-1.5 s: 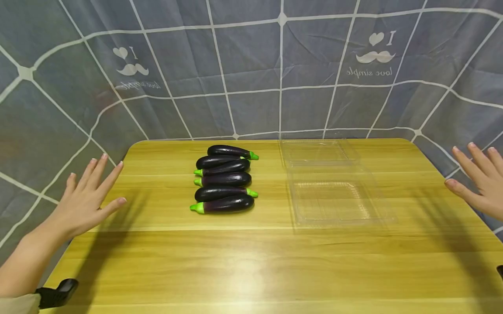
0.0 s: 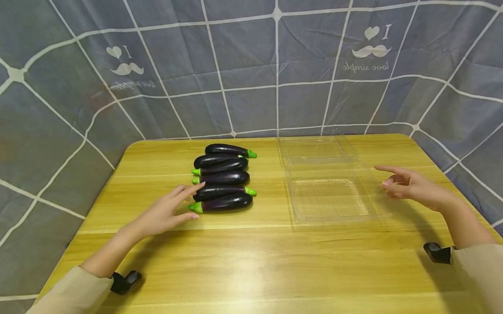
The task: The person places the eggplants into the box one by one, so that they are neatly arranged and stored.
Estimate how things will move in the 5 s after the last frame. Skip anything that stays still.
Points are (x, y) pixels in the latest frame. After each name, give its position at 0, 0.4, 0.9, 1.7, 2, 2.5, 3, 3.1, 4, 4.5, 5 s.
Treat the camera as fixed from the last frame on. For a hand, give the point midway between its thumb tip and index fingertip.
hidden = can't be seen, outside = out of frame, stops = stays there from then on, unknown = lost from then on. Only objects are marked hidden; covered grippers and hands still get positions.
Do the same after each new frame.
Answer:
dark purple eggplant with green stem: (224, 204) (224, 204) (224, 204) (225, 206) (226, 206) (229, 200) (236, 184) (239, 182) (278, 170) (307, 173) (327, 176)
left hand: (198, 201) (203, 203) (204, 209) (206, 211) (208, 211) (209, 200) (217, 186) (219, 184) (258, 170) (287, 171) (310, 172)

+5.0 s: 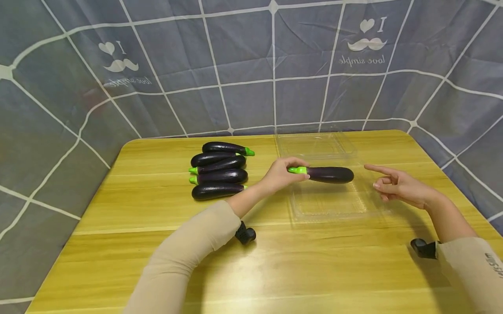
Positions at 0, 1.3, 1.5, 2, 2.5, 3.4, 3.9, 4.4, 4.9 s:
dark purple eggplant with green stem: (324, 174) (334, 177) (334, 176) (332, 178) (328, 181) stops
left hand: (307, 171) (322, 174) (321, 173) (319, 176) (313, 183) (286, 160) (237, 164) (207, 179) (196, 183)

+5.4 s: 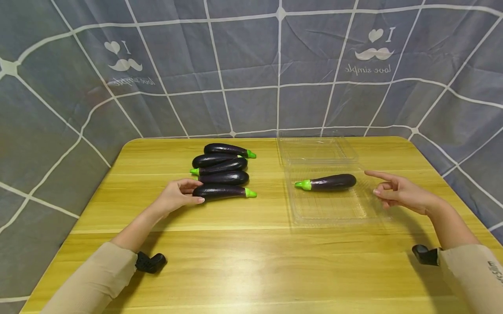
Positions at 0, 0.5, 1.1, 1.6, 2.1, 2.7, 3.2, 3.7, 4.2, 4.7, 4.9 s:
dark purple eggplant with green stem: (222, 191) (223, 190) (226, 186) (229, 178) (238, 172) (254, 167) (275, 166) (298, 170) (314, 174) (321, 180) (324, 182)
left hand: (199, 192) (202, 192) (205, 187) (207, 179) (216, 174) (231, 168) (253, 166) (275, 169) (292, 173) (302, 179) (306, 182)

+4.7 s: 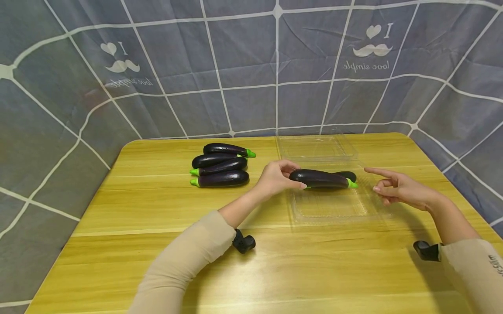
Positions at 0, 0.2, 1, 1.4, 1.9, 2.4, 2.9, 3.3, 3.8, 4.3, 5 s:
dark purple eggplant with green stem: (321, 179) (323, 180) (331, 185) (333, 188) (332, 187) (330, 189) stops
left hand: (301, 178) (306, 180) (319, 184) (317, 189) (317, 185) (313, 188) (312, 189) (313, 184) (296, 179) (256, 183) (212, 184)

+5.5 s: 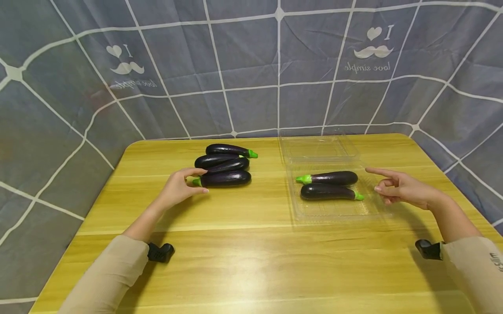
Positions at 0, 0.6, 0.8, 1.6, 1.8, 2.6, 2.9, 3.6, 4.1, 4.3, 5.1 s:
dark purple eggplant with green stem: (224, 179) (224, 179) (224, 179) (225, 181) (225, 180) (228, 179) (231, 177) (238, 174) (244, 173) (246, 173) (266, 171)
left hand: (205, 181) (202, 183) (204, 183) (205, 185) (206, 185) (209, 185) (212, 184) (218, 181) (224, 179) (226, 179) (244, 176)

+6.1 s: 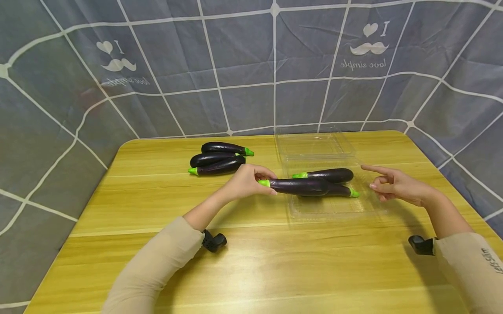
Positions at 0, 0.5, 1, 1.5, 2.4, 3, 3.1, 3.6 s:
dark purple eggplant with green stem: (297, 186) (309, 192) (315, 194) (327, 196) (337, 203) (331, 202) stops
left hand: (275, 187) (287, 191) (295, 193) (309, 195) (319, 203) (320, 202) (321, 197) (295, 173)

